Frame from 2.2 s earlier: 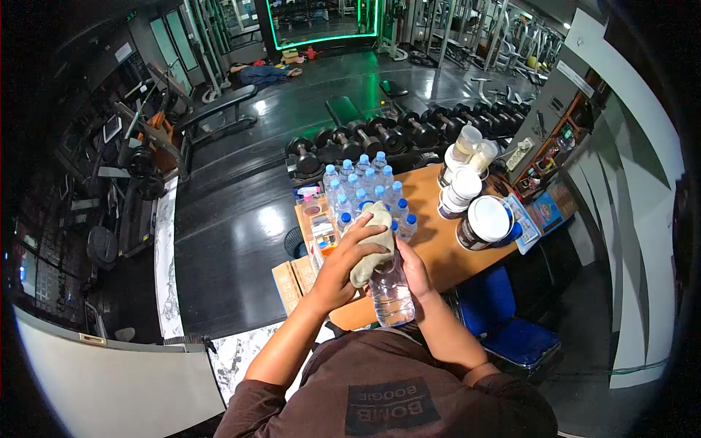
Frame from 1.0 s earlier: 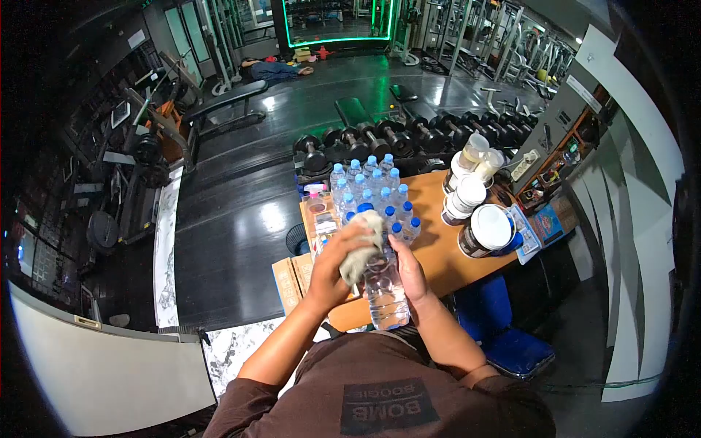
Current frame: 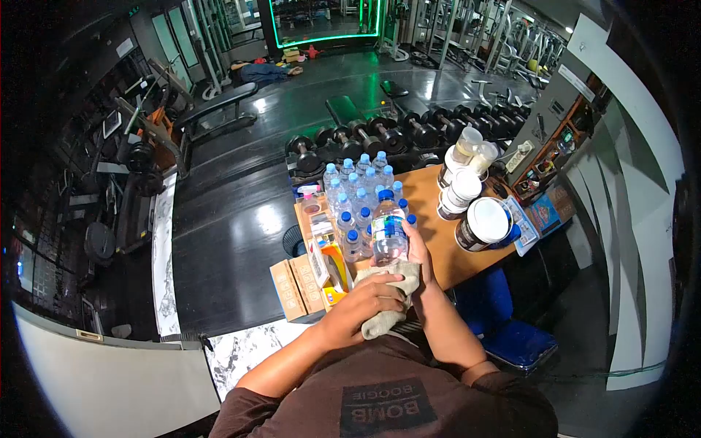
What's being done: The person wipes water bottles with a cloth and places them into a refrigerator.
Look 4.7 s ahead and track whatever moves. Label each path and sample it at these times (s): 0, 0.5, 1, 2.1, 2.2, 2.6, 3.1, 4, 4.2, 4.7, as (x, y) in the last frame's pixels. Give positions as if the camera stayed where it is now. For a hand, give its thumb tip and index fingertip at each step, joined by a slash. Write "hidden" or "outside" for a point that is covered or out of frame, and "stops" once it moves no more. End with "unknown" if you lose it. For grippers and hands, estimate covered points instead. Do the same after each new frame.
clear water bottle with blue cap: (390, 245) (390, 243) (392, 240) (394, 248) (392, 255) (374, 268) (378, 275) (383, 269) (380, 265) (382, 246)
beige wiping cloth: (389, 296) (387, 301) (387, 298) (356, 301) (329, 261) (327, 211) (366, 241) (357, 247) (355, 252) (374, 276)
left hand: (392, 323)/(401, 306) (386, 321)/(394, 307) (388, 319)/(395, 306) (352, 317)/(365, 292) (323, 260)/(330, 250) (336, 209)/(339, 193) (371, 259)/(378, 239) (358, 268)/(365, 248) (357, 270)/(363, 252) (377, 302)/(384, 285)
right hand: (406, 220)/(380, 230) (404, 217)/(379, 225) (410, 214)/(384, 224) (406, 223)/(382, 228) (402, 230)/(377, 234) (381, 242)/(357, 247) (387, 247)/(368, 246) (389, 239)/(371, 234) (387, 235)/(371, 228) (399, 227)/(377, 227)

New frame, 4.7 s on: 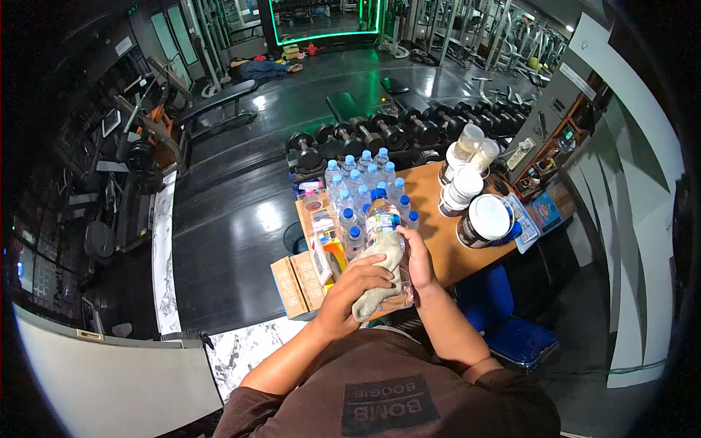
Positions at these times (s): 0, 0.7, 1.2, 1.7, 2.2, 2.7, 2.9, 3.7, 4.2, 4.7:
clear water bottle with blue cap: (386, 243) (384, 244) (384, 245) (386, 244) (398, 244) (373, 271) (376, 270) (382, 257) (383, 253) (380, 238)
beige wiping cloth: (379, 273) (378, 272) (377, 268) (380, 267) (345, 267) (338, 208) (360, 229) (376, 252) (371, 258) (379, 279)
left hand: (382, 299)/(389, 282) (384, 285)/(389, 272) (384, 281)/(388, 266) (388, 284)/(392, 271) (343, 266)/(346, 248) (344, 213)/(353, 197) (364, 244)/(374, 221) (381, 279)/(382, 257) (377, 282)/(377, 264) (385, 302)/(389, 282)
right hand: (403, 223)/(380, 224) (401, 223)/(380, 227) (400, 223)/(379, 228) (403, 222)/(379, 228) (414, 224)/(383, 230) (382, 248)/(359, 240) (388, 242)/(363, 237) (400, 237)/(377, 230) (399, 231)/(379, 227) (397, 218)/(375, 219)

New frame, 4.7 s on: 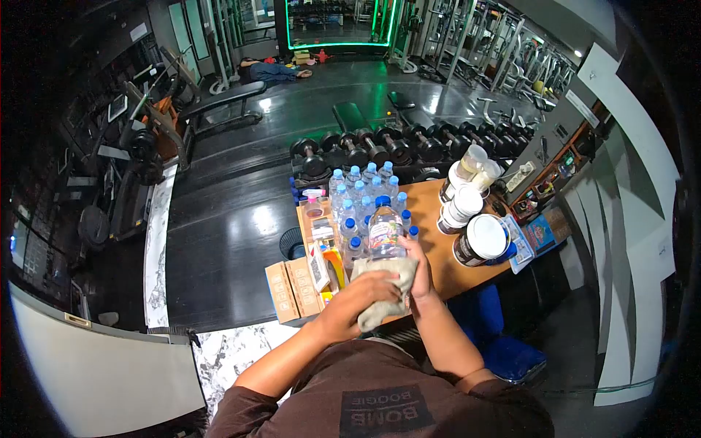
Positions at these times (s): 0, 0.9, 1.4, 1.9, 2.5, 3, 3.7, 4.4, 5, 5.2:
clear water bottle with blue cap: (386, 250) (387, 248) (388, 248) (389, 259) (375, 274) (385, 245) (391, 246) (398, 251) (386, 268) (390, 268)
beige wiping cloth: (384, 289) (384, 279) (382, 280) (357, 277) (361, 229) (388, 279) (388, 292) (348, 266) (376, 225) (385, 242)
left hand: (388, 311)/(394, 292) (389, 295)/(392, 276) (387, 294)/(392, 280) (361, 284)/(360, 269) (363, 236)/(375, 217) (393, 311)/(404, 292) (394, 321)/(403, 303) (346, 263)/(353, 258) (377, 229)/(390, 214) (385, 258)/(396, 241)
right hand: (404, 231)/(381, 230) (404, 235)/(384, 237) (406, 234)/(384, 233) (396, 240)/(382, 239) (385, 251)/(363, 251) (406, 240)/(386, 241) (406, 234)/(382, 235) (417, 227)/(385, 226) (402, 242)/(375, 249) (408, 243)/(386, 238)

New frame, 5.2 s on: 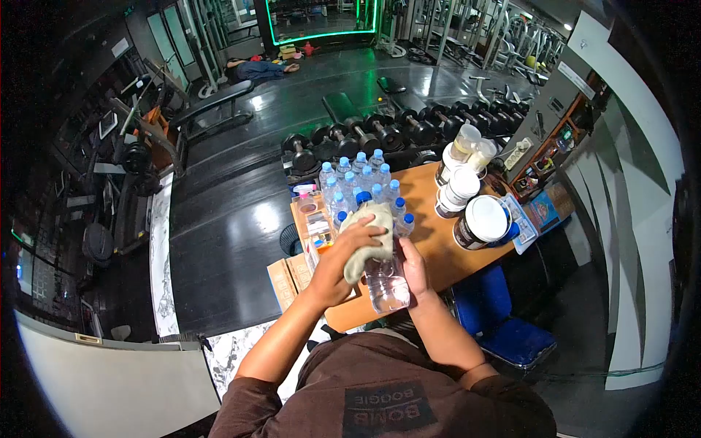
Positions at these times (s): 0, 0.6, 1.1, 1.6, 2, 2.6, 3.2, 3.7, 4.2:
clear water bottle with blue cap: (380, 263) (381, 244) (381, 234) (381, 234) (384, 239) (381, 259) (385, 260) (385, 241) (388, 235)
beige wiping cloth: (368, 238) (375, 263) (381, 273) (383, 277) (376, 282) (351, 204) (374, 231) (387, 261) (391, 290)
left hand: (369, 255)/(379, 236) (379, 287)/(388, 268) (390, 299)/(399, 282) (389, 305)/(396, 287) (385, 305)/(390, 287) (360, 206)/(365, 187) (375, 251)/(384, 226) (391, 283)/(398, 267) (398, 305)/(405, 291)
right hand: (397, 235)/(373, 232) (405, 229)/(379, 228) (402, 229)/(379, 228) (403, 227)/(380, 227) (398, 230)/(378, 234) (395, 235)/(365, 242) (399, 234)/(372, 238) (406, 230)/(383, 231) (404, 223)/(386, 220)

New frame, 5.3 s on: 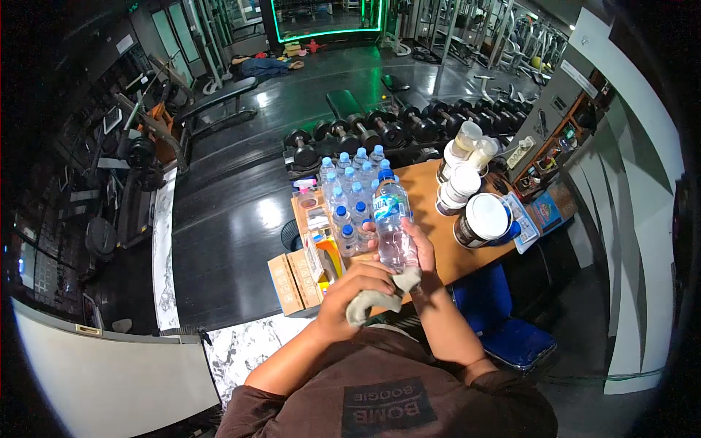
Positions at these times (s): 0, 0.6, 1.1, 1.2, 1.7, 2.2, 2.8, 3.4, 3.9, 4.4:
clear water bottle with blue cap: (392, 226) (371, 262) (377, 260) (375, 260) (381, 231) (386, 222) (393, 219) (369, 243) (378, 242) (376, 218)
beige wiping cloth: (379, 296) (354, 209) (367, 222) (369, 223) (381, 248) (385, 282) (382, 297) (316, 187) (374, 220) (381, 240)
left hand: (388, 305)/(392, 289) (356, 214)/(366, 196) (365, 238)/(378, 213) (366, 240)/(381, 215) (379, 270)/(394, 246) (384, 311)/(394, 294) (373, 321)/(389, 299) (321, 182)/(326, 167) (370, 247)/(384, 222) (387, 275)/(393, 242)
right hand: (410, 214)/(375, 220) (384, 239)/(360, 233) (393, 235)/(367, 233) (388, 236)/(368, 226) (403, 225)/(378, 223) (405, 214)/(377, 221) (409, 209)/(377, 217) (385, 221)/(353, 227) (398, 218)/(371, 220) (402, 215)/(377, 217)

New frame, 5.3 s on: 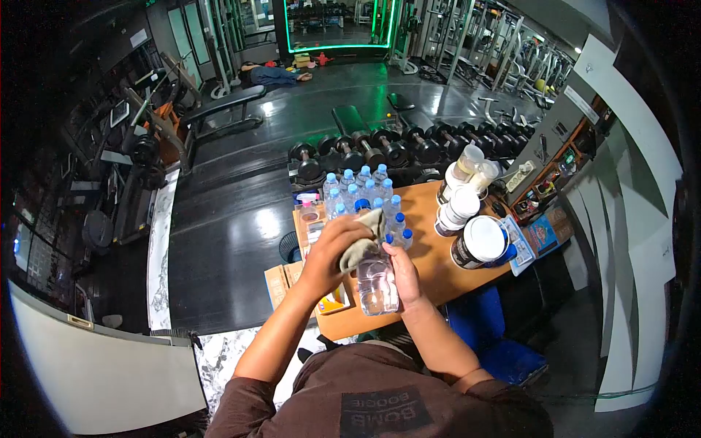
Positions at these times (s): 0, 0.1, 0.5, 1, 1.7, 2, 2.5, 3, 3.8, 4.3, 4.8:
clear water bottle with blue cap: (372, 266) (372, 266) (377, 245) (385, 243) (389, 237) (391, 236) (390, 241) (387, 238) (391, 236) (346, 303) (335, 430)
beige wiping cloth: (361, 240) (363, 244) (376, 267) (384, 288) (383, 286) (386, 283) (375, 270) (372, 270) (330, 279) (295, 301) (304, 392)
left hand: (360, 259)/(368, 234) (363, 262)/(372, 238) (377, 283)/(383, 263) (386, 309)/(392, 293) (382, 308)/(392, 292) (386, 306)/(399, 288) (382, 282)/(384, 260) (381, 281)/(379, 264) (320, 262)/(325, 255) (298, 290)/(311, 288) (315, 386)/(328, 390)
right hand: (390, 240)/(367, 245) (383, 244)/(360, 252) (395, 237)/(375, 239) (402, 229)/(377, 236) (405, 228)/(379, 230) (406, 221)/(374, 224) (408, 226)/(379, 220) (404, 225)/(380, 222) (394, 233)/(406, 221) (331, 303)/(380, 300) (320, 422)/(346, 432)

